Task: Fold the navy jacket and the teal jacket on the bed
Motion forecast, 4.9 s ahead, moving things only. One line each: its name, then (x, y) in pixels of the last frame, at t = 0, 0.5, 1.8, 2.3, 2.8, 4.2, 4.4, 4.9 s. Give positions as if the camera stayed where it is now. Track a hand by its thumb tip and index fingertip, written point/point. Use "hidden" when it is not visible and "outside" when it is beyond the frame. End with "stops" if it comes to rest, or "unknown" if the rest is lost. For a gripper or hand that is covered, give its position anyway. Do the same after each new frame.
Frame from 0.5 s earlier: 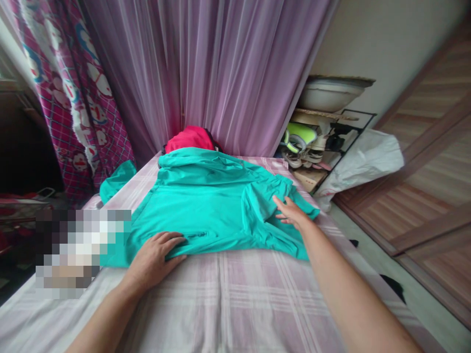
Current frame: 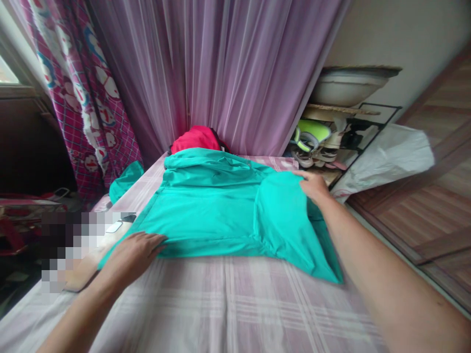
teal jacket: (224, 213) (237, 202) (238, 224) (230, 223) (227, 220) (234, 221) stops
left hand: (168, 243)/(167, 241) (168, 208)/(166, 201) (148, 229)/(146, 214) (175, 230)/(169, 229) unknown
right hand: (300, 182)/(294, 173) (300, 189)/(299, 185) unknown

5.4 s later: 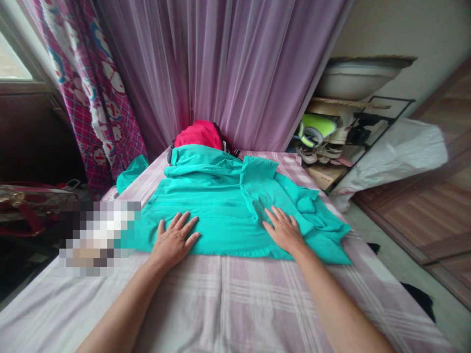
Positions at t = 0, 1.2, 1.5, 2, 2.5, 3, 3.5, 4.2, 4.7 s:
left hand: (198, 233)/(198, 218) (198, 231)/(197, 219) (197, 232)/(197, 220) (196, 232)/(196, 219) (196, 232)/(196, 219) (196, 233)/(196, 220) (197, 233)/(196, 220) (199, 238)/(198, 225) (245, 158)/(238, 154)
right hand: (265, 222)/(264, 211) (279, 227)/(273, 223) (279, 227)/(273, 223) (278, 227)/(272, 223) (277, 226)/(271, 223) (278, 226)/(272, 223) (294, 227)/(293, 217) (310, 233)/(313, 240) (311, 232)/(309, 240)

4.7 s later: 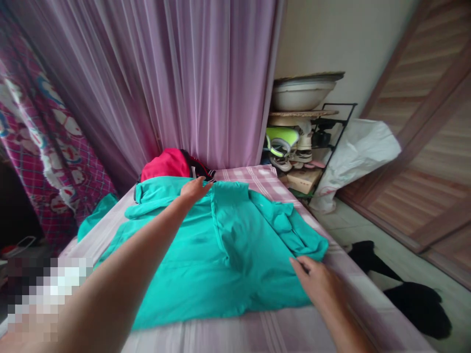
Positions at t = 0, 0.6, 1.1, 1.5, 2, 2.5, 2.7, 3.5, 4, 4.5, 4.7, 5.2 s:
teal jacket: (210, 250) (207, 248) (207, 246) (201, 245) (205, 244) (204, 243) (204, 243) (203, 247) (196, 253) (205, 243) (201, 244) (200, 244)
left hand: (211, 185)/(206, 181) (206, 188)/(206, 182) (209, 179)/(210, 174) (163, 218)/(165, 211) (201, 239)/(200, 230) unknown
right hand: (291, 258)/(292, 266) (291, 256)/(290, 259) (293, 262)/(290, 255) (294, 267)/(292, 253) (297, 268)/(293, 258) (301, 266)/(296, 263) (304, 269)/(296, 265) (308, 273)/(297, 273) (284, 249)/(271, 240) (179, 268)/(184, 249) (211, 267)/(212, 247) (272, 259)/(268, 246)

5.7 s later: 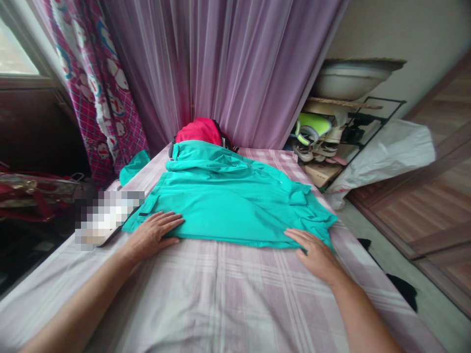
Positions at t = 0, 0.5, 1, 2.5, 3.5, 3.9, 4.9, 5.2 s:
left hand: (180, 240)/(185, 221) (163, 235)/(181, 228) (174, 208)/(176, 200) (203, 219)/(202, 206) (203, 219)/(203, 205) (203, 219)/(202, 206) (198, 214)/(198, 203) (186, 223)/(187, 216)
right hand: (300, 249)/(281, 234) (310, 248)/(290, 239) (277, 224)/(274, 218) (243, 228)/(240, 214) (231, 217)/(230, 204) (237, 220)/(237, 209) (307, 224)/(303, 216) (316, 236)/(314, 237)

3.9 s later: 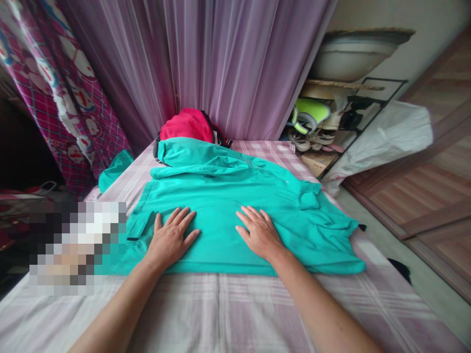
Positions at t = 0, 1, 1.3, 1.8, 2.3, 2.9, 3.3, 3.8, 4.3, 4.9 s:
teal jacket: (221, 211) (226, 208) (230, 211) (229, 212) (228, 213) (228, 204) (229, 205) (226, 206) (224, 204) (227, 209)
left hand: (198, 230)/(196, 213) (191, 226)/(191, 211) (178, 240)/(179, 229) (179, 241)/(180, 230) (179, 242)/(181, 231) (171, 236)/(162, 220) (173, 238)/(166, 224) stops
right hand: (237, 227)/(235, 214) (315, 226)/(308, 216) (325, 238)/(321, 238) (329, 239)/(322, 234) (330, 240)/(324, 237) (327, 238)/(322, 235) (328, 239)/(322, 236) (329, 239)/(323, 236) (329, 239)/(323, 236) (227, 232)/(227, 212)

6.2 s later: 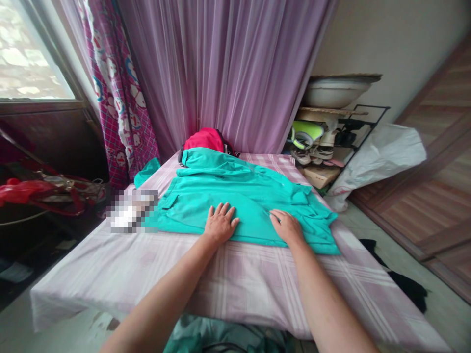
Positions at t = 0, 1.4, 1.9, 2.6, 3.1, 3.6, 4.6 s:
right hand: (272, 215)/(268, 211) (257, 185)/(254, 185) (244, 199)/(243, 196) (246, 198)/(245, 196) (246, 198)/(245, 196) (234, 198)/(233, 193) (238, 199)/(236, 196)

